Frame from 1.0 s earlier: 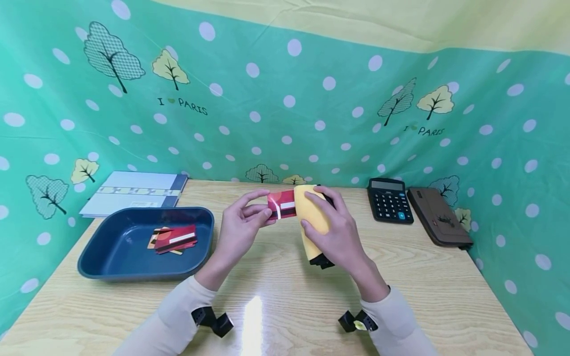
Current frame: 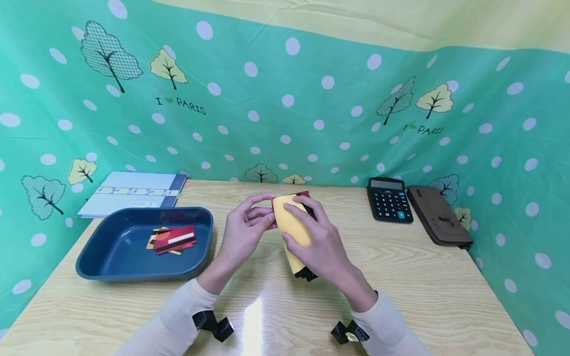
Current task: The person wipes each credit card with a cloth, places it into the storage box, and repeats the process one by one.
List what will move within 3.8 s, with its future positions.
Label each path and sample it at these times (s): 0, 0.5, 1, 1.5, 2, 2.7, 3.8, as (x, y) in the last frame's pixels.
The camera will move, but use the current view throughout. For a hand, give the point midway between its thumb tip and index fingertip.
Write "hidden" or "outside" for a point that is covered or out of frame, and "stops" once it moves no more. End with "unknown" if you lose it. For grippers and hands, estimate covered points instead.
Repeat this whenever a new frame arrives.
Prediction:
red credit card: (273, 208) (278, 209) (286, 207) (281, 201) (224, 203) (174, 223) (175, 228)
yellow cloth with black backing: (293, 230) (301, 228) (316, 219) (324, 216) (325, 214) (326, 213) (332, 211)
left hand: (271, 207) (270, 207) (267, 205) (256, 198) (198, 197) (147, 218) (152, 222)
right hand: (281, 222) (289, 215) (306, 204) (314, 201) (316, 199) (317, 197) (323, 197)

